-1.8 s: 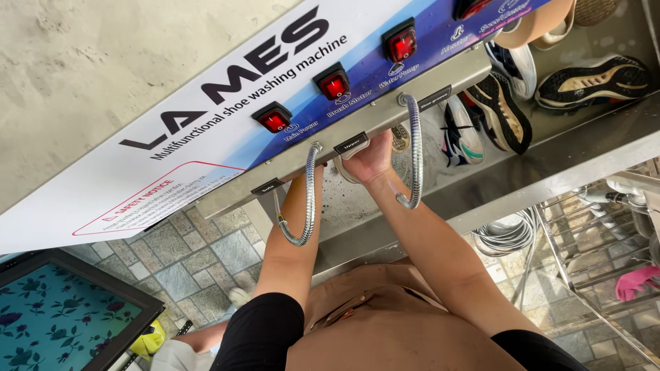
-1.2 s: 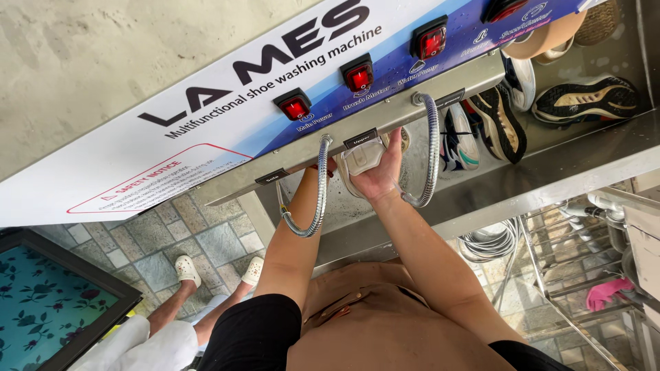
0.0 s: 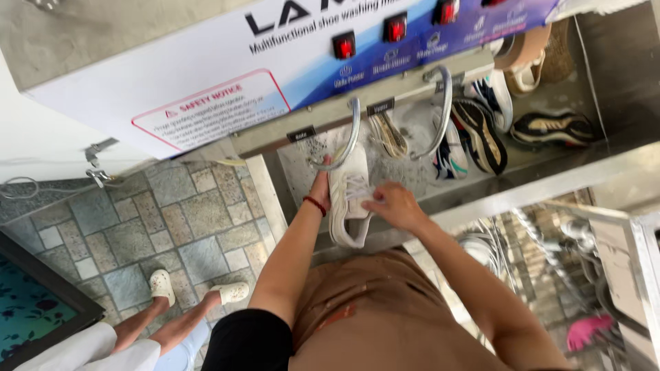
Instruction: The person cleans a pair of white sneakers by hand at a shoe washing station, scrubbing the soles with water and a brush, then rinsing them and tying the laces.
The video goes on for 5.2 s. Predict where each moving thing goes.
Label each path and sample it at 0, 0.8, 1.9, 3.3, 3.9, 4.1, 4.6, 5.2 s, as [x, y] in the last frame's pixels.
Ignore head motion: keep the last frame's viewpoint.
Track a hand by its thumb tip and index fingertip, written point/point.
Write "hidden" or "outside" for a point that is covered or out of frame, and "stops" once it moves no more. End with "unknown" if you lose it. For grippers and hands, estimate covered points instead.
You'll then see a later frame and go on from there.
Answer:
white lace-up sneaker: [351, 193] [341, 232] [359, 256] [331, 242] [333, 242] [332, 248] [334, 246] [333, 241]
left hand: [327, 157]/[350, 162] [342, 207]/[351, 200] [363, 239]/[354, 249] [344, 250]/[348, 246] [320, 223]/[327, 233] [311, 225]/[317, 224] [340, 249]/[338, 243] [340, 251]/[339, 246]
right hand: [366, 205]/[379, 200] [349, 220]/[365, 232] [376, 249]/[366, 214] [351, 225]/[355, 217] [342, 257]/[330, 226] [342, 259]/[327, 235] [342, 252]/[343, 241] [351, 240]/[356, 217]

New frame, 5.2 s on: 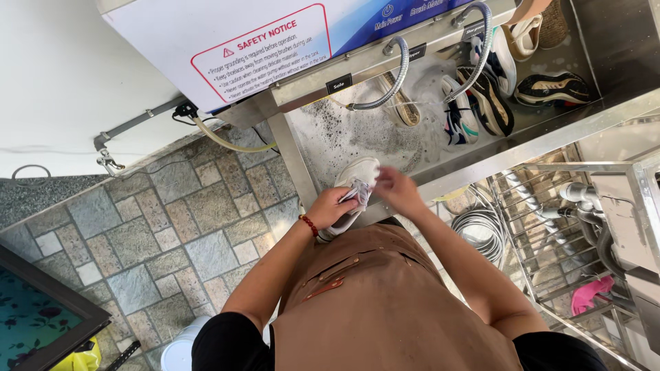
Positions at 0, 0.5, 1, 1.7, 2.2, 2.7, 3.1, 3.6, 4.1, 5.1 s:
white lace-up sneaker: [349, 196] [348, 188] [362, 181] [389, 126] [402, 143] [407, 116] [401, 92] [425, 62] [428, 65] [416, 65]
left hand: [357, 204]/[355, 201] [348, 215]/[349, 209] [353, 188]/[359, 174] [387, 162]/[389, 161] [386, 128]/[385, 108] [385, 84]/[406, 85] [371, 75]/[384, 77] [446, 52]/[453, 47] [484, 52]/[484, 41] [428, 58]/[443, 41]
right hand: [369, 190]/[372, 169] [369, 190]/[367, 185] [370, 197]/[368, 185] [410, 167]/[397, 169] [440, 156]/[417, 152] [456, 104]/[416, 91] [460, 64]/[426, 53] [449, 82]/[415, 80] [442, 98]/[415, 101] [437, 84]/[407, 81]

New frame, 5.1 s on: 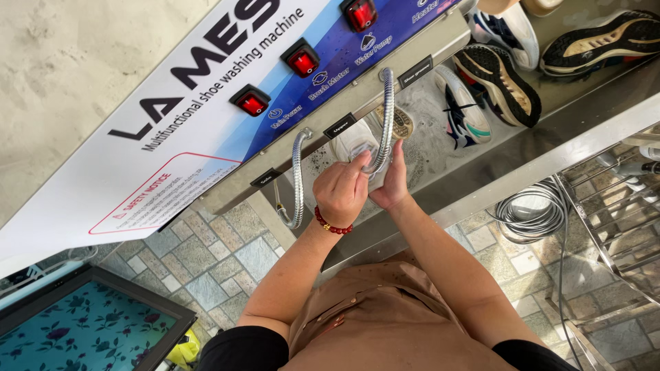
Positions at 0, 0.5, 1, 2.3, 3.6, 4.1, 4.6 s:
white lace-up sneaker: [357, 149] [347, 138] [346, 151] [341, 153] [338, 151] [337, 152] [351, 149]
left hand: [355, 165]/[362, 156] [307, 100]/[321, 100] [298, 108]/[314, 103] [292, 105]/[309, 97] [292, 101]/[311, 91] [298, 102]/[318, 91] [315, 115]/[337, 103]
right hand: [402, 138]/[363, 145] [378, 105]/[331, 103] [375, 108]/[331, 109] [370, 88]/[338, 88] [362, 90]/[332, 86] [368, 91]/[333, 93] [398, 108]/[349, 110]

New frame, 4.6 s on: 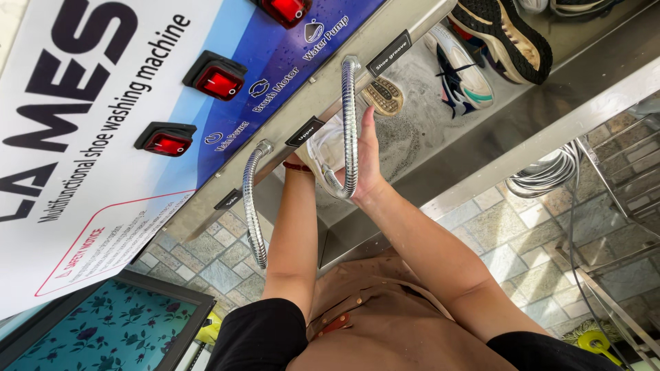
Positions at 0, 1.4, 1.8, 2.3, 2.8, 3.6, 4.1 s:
white lace-up sneaker: [330, 153] [328, 157] [332, 176] [344, 145] [370, 152] [347, 148] [350, 145]
left hand: [287, 110]/[310, 92] [277, 145]/[299, 126] [310, 180]/[309, 150] [289, 121]/[314, 111] [314, 119]/[328, 116] [288, 103]/[298, 97] [283, 104]/[295, 96]
right hand: [377, 105]/[315, 114] [380, 102]/[327, 103] [390, 130]/[333, 136] [351, 146]/[331, 136] [329, 183]/[334, 154] [325, 182]/[325, 173] [324, 178]/[322, 138]

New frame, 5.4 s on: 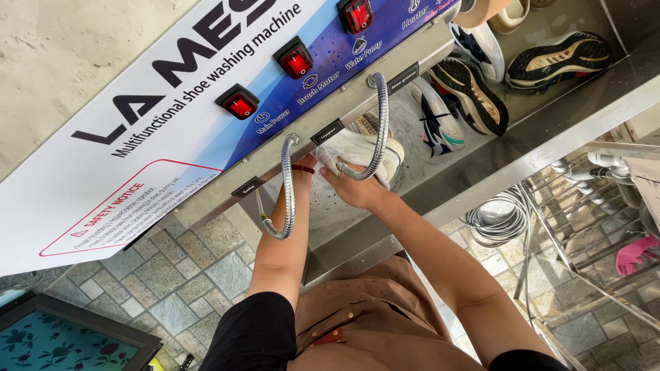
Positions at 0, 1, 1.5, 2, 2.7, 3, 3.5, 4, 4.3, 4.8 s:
white lace-up sneaker: [359, 153] [330, 168] [320, 162] [325, 158] [329, 150] [335, 156] [342, 164] [349, 166] [347, 172] [347, 180]
left hand: [290, 126]/[304, 116] [311, 162]/[317, 149] [288, 123]/[306, 113] [281, 123]/[298, 111] [292, 124]/[315, 114] [295, 128]/[321, 115] [314, 148]/[335, 138] [326, 161]/[326, 140] [325, 173]/[324, 145] [331, 193]/[324, 147]
right hand: [323, 168]/[322, 153] [344, 133]/[340, 134] [331, 91]/[320, 90] [340, 94]/[334, 85] [333, 90]/[331, 75] [348, 99]/[340, 89] [356, 122]/[351, 123] [348, 128]/[343, 127] [344, 144]/[339, 136] [352, 163]/[349, 155]

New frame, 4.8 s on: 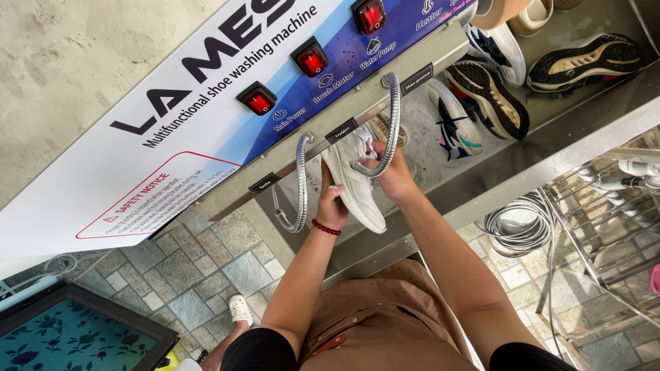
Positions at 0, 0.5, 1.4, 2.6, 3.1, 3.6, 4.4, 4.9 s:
white lace-up sneaker: [356, 179] [356, 182] [358, 170] [361, 163] [365, 167] [361, 170] [342, 182] [355, 164]
left hand: [340, 190]/[334, 147] [347, 200]/[328, 150] [357, 188]/[339, 149] [330, 143]/[323, 132] [338, 152]/[329, 139] [346, 157]/[336, 138] [350, 200]/[321, 172] [351, 156]/[338, 141]
right hand: [361, 162]/[358, 155] [369, 181]/[366, 168] [370, 163]/[368, 158] [348, 121]/[343, 109] [354, 130]/[349, 118] [357, 142]/[356, 137] [359, 181]/[350, 171] [348, 138]/[345, 139]

